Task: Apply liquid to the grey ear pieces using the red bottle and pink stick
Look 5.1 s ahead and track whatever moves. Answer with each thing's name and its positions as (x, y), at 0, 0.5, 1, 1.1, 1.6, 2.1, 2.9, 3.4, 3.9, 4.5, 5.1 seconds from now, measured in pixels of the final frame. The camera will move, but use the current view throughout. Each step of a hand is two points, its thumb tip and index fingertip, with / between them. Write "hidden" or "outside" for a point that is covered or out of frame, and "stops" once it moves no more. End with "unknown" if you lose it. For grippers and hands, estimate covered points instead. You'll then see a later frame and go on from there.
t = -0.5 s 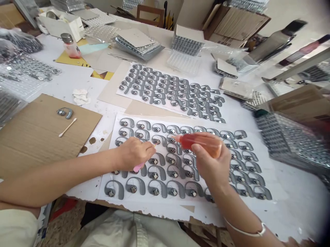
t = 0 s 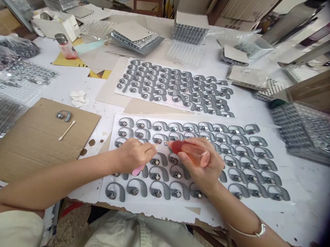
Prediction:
red squeeze bottle with needle tip: (188, 151) (186, 150) (184, 153) (183, 155) (179, 161) (173, 168) (181, 161) stops
pink stick: (143, 162) (144, 161) (144, 161) (144, 161) (144, 161) (144, 161) (142, 155) (141, 150) stops
left hand: (146, 153)/(151, 153) (149, 152)/(151, 153) (148, 152)/(150, 154) (148, 152)/(150, 154) (146, 153)/(150, 153) (146, 153)/(151, 153) (148, 149)/(151, 150) (148, 147)/(152, 150) stops
right hand: (179, 150)/(186, 142) (178, 149)/(184, 142) (175, 152)/(181, 144) (174, 152)/(180, 146) (168, 159)/(174, 151) (166, 164)/(169, 155) (171, 159)/(176, 152) (171, 158)/(176, 151) (170, 159)/(175, 151) (172, 158)/(178, 149) (170, 158)/(175, 150)

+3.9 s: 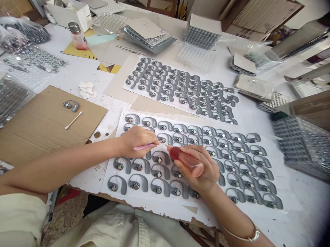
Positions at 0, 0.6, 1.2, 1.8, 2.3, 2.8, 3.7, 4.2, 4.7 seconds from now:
red squeeze bottle with needle tip: (185, 161) (187, 160) (186, 158) (234, 139) (315, 106) (198, 110) (184, 117) stops
pink stick: (146, 146) (146, 146) (146, 146) (147, 143) (152, 132) (155, 145) stops
left hand: (155, 144)/(157, 147) (155, 145)/(157, 147) (156, 144)/(158, 146) (156, 144)/(160, 147) (159, 131)/(163, 132) (158, 136)/(161, 136) stops

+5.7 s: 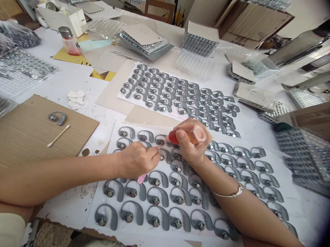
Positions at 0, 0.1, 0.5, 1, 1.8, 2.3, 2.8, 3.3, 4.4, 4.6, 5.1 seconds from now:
red squeeze bottle with needle tip: (186, 136) (186, 136) (186, 137) (211, 114) (196, 152) (191, 152) (190, 153) (190, 155) (190, 159) stops
pink stick: (148, 167) (148, 167) (148, 167) (148, 166) (148, 166) (147, 166) (148, 166) (148, 166) (147, 163) (147, 160) (145, 154)
left hand: (155, 156)/(156, 156) (155, 156)/(156, 156) (155, 156)/(155, 156) (151, 155)/(154, 156) (152, 155)/(154, 155) (151, 156)/(154, 155) (152, 156)/(154, 156) (152, 156)/(155, 156) (148, 154)/(154, 153) (148, 152)/(155, 151) (151, 150)/(156, 151)
right hand: (177, 130)/(177, 132) (176, 131)/(177, 132) (174, 133)/(177, 135) (217, 101)/(204, 113) (184, 150)/(189, 142) (180, 149)/(185, 142) (178, 149)/(183, 143) (179, 151)/(184, 146) (178, 154)/(183, 148) stops

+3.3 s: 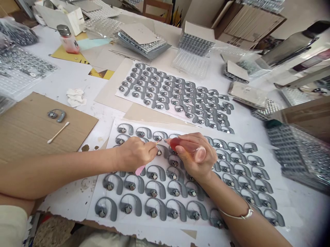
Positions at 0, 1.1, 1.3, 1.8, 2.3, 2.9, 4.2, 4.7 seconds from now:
red squeeze bottle with needle tip: (186, 148) (186, 152) (185, 151) (185, 152) (188, 152) (185, 152) (233, 125) (269, 143)
pink stick: (146, 161) (145, 158) (145, 156) (144, 149) (142, 146) (142, 142) (144, 137) (142, 145)
left hand: (150, 151)/(153, 151) (146, 149)/(152, 148) (146, 148)/(153, 147) (149, 145)/(154, 147) (150, 144)/(154, 146) (150, 143)/(155, 144) (153, 141)/(156, 142) (161, 149)/(158, 142)
right hand: (175, 145)/(180, 140) (174, 148)/(179, 142) (174, 149)/(179, 143) (174, 149)/(178, 143) (177, 149)/(182, 141) (174, 149)/(179, 142) (244, 114)/(239, 120) unknown

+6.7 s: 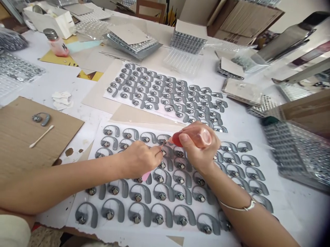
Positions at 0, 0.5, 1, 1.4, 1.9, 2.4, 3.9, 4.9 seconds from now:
red squeeze bottle with needle tip: (191, 139) (186, 140) (186, 140) (186, 140) (188, 139) (190, 140) (209, 146) (196, 151)
pink stick: (152, 167) (151, 167) (151, 167) (150, 167) (150, 166) (150, 166) (148, 159) (148, 159)
right hand: (179, 133)/(183, 134) (174, 134)/(177, 138) (174, 135)/(178, 139) (175, 135)/(177, 138) (176, 134)/(179, 137) (177, 134)/(182, 136) (198, 142)/(201, 137) (184, 147)/(188, 142)

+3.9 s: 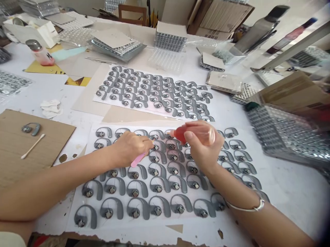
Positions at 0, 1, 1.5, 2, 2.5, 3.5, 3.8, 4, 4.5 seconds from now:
red squeeze bottle with needle tip: (193, 134) (183, 140) (181, 145) (182, 145) (182, 146) (182, 146) (181, 146) stops
pink stick: (142, 155) (141, 155) (142, 155) (142, 155) (142, 154) (139, 146) (138, 143) (137, 140) (137, 139)
left hand: (148, 147)/(149, 146) (148, 147)/(149, 146) (147, 147)/(148, 146) (148, 148)/(148, 147) (147, 147)/(149, 146) (147, 143)/(152, 145) (147, 142)/(151, 144) stops
right hand: (184, 132)/(186, 127) (173, 138)/(176, 133) (169, 143)/(174, 137) (170, 142)/(175, 137) (170, 143)/(174, 138) (171, 143)/(174, 138) (171, 144)/(173, 139) (170, 144)/(172, 139) (167, 145)/(170, 138)

